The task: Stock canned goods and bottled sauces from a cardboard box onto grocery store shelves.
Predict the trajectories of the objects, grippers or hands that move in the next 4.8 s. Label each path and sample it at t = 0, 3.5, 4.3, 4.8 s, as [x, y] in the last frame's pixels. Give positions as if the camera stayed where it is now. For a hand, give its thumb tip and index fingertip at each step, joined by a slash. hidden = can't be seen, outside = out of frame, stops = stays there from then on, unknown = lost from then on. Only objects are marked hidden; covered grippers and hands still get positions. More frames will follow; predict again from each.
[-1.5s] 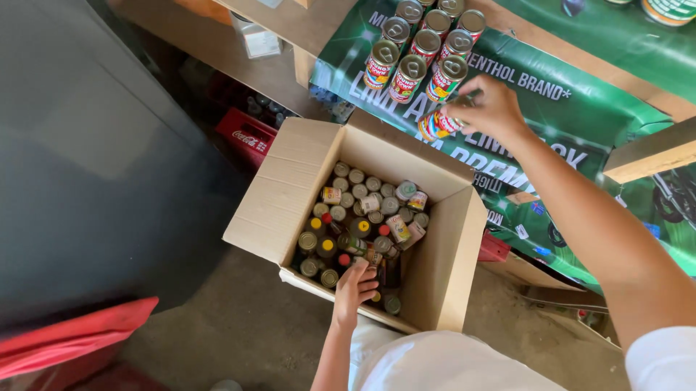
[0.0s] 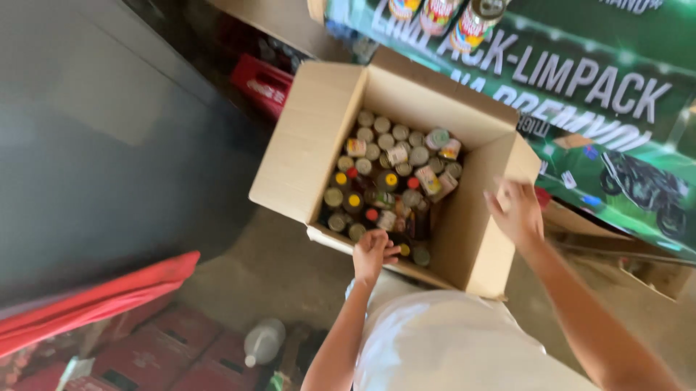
clear vinegar bottle with yellow cap: [353, 202] [409, 234] [494, 304] [411, 212]
left hand: [383, 234]/[385, 231] [414, 235]/[405, 221] [499, 310]/[490, 290] [421, 220]/[406, 200]
right hand: [488, 192]/[499, 178] [521, 318]/[519, 314] [468, 314]/[488, 272] [398, 226]/[419, 190]

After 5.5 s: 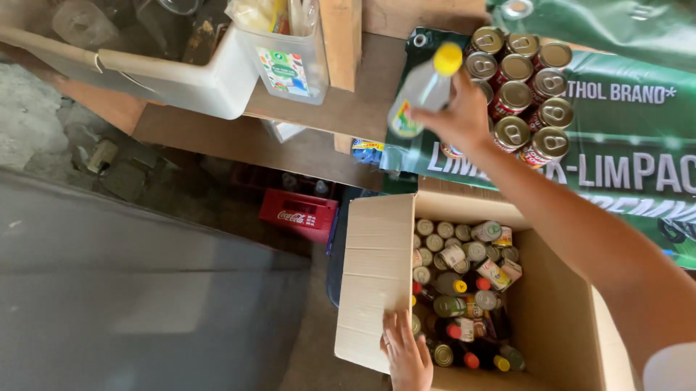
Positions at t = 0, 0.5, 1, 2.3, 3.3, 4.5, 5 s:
clear vinegar bottle with yellow cap: [422, 93] [391, 39] [392, 55] hidden hidden [376, 20] [376, 20]
clear vinegar bottle with yellow cap: [449, 285] [449, 285] [449, 285] [446, 267] [480, 276] outside [427, 185]
right hand: [410, 114]/[432, 75] [385, 47]/[410, 22] [387, 70]/[425, 34] [532, 338]/[537, 328] [521, 338]/[527, 328] outside/[474, 378] [428, 214]/[431, 163]

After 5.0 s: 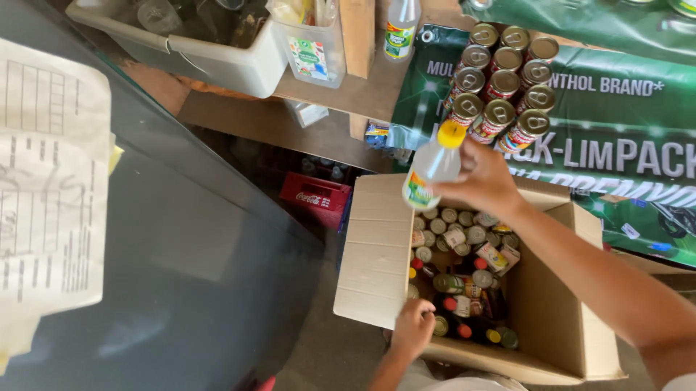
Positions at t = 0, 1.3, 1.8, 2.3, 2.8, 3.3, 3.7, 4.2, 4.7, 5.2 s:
clear vinegar bottle with yellow cap: [432, 167] [391, 53] [392, 52] [390, 52] [397, 41] stops
brown sauce bottle with red cap and yellow label: [472, 264] [472, 264] [472, 264] [472, 264] [472, 264] [472, 264] [472, 264] [462, 254] stops
left hand: [430, 313]/[431, 309] [426, 329]/[427, 328] [422, 330]/[423, 328] [420, 319]/[421, 317] [416, 317]/[418, 313] [443, 300]/[437, 288] [465, 274]/[455, 260] [465, 260]/[458, 247] [461, 258]/[457, 247] [457, 256]/[452, 246]
right hand: [431, 191]/[436, 149] [386, 67]/[407, 34] [390, 64]/[407, 29] [392, 67]/[421, 27] [468, 245]/[467, 230] [544, 325]/[542, 316] [539, 317]/[543, 317] stops

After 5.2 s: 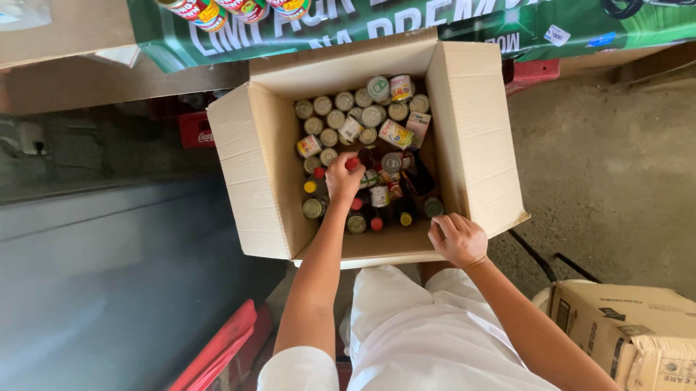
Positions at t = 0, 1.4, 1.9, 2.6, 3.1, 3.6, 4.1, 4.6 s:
brown sauce bottle with red cap and yellow label: [358, 163] [249, 221] [177, 164] [68, 0] outside outside outside outside
left hand: [362, 164]/[354, 154] [231, 214]/[234, 201] [227, 187]/[184, 166] [231, 189]/[224, 180] [239, 235]/[240, 230] [242, 222]/[241, 217] [250, 220]/[247, 213] [288, 215]/[285, 207]
right hand: [436, 222]/[438, 222] [261, 222]/[250, 181] [187, 179]/[156, 125] [88, 15]/outside outside outside [303, 149]/[301, 127] [413, 218]/[414, 209]

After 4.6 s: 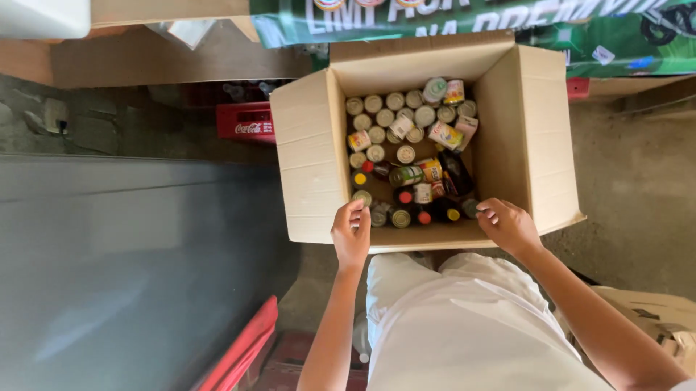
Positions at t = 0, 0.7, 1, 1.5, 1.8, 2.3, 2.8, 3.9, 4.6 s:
brown sauce bottle with red cap and yellow label: [377, 169] [378, 169] [376, 172] [381, 173] [382, 172] [374, 168] [383, 177] [354, 152] [241, 16]
left hand: [365, 209]/[361, 202] [379, 172]/[374, 158] [366, 177]/[368, 165] [371, 178]/[373, 169] [380, 183]/[379, 172] [381, 169]/[368, 162] [378, 165]/[364, 170] [363, 190]/[332, 157] [349, 196]/[347, 191]
right hand: [481, 217]/[480, 208] [479, 218]/[486, 220] [483, 218]/[489, 220] [485, 217]/[491, 220] [484, 218]/[489, 221] [481, 216]/[486, 220] [454, 213]/[458, 204] [352, 182]/[339, 126] [230, 45]/outside

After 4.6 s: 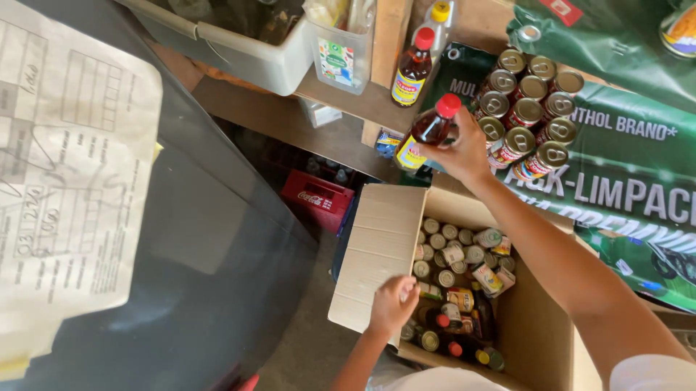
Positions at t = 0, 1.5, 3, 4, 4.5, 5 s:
brown sauce bottle with red cap and yellow label: [426, 135] [397, 84] stops
dark soy sauce bottle with yellow cap: [485, 316] [485, 316] [485, 316] [456, 307] [468, 301] [479, 307]
left hand: [417, 288]/[415, 282] [399, 302]/[402, 293] [475, 302]/[467, 294] [453, 279]/[453, 284] [471, 285]/[462, 285] [487, 306]/[478, 298]
right hand: [414, 148]/[437, 108] [420, 185]/[437, 158] [530, 337]/[537, 341] [536, 336]/[543, 342] [533, 334]/[540, 341] [529, 335]/[537, 343]

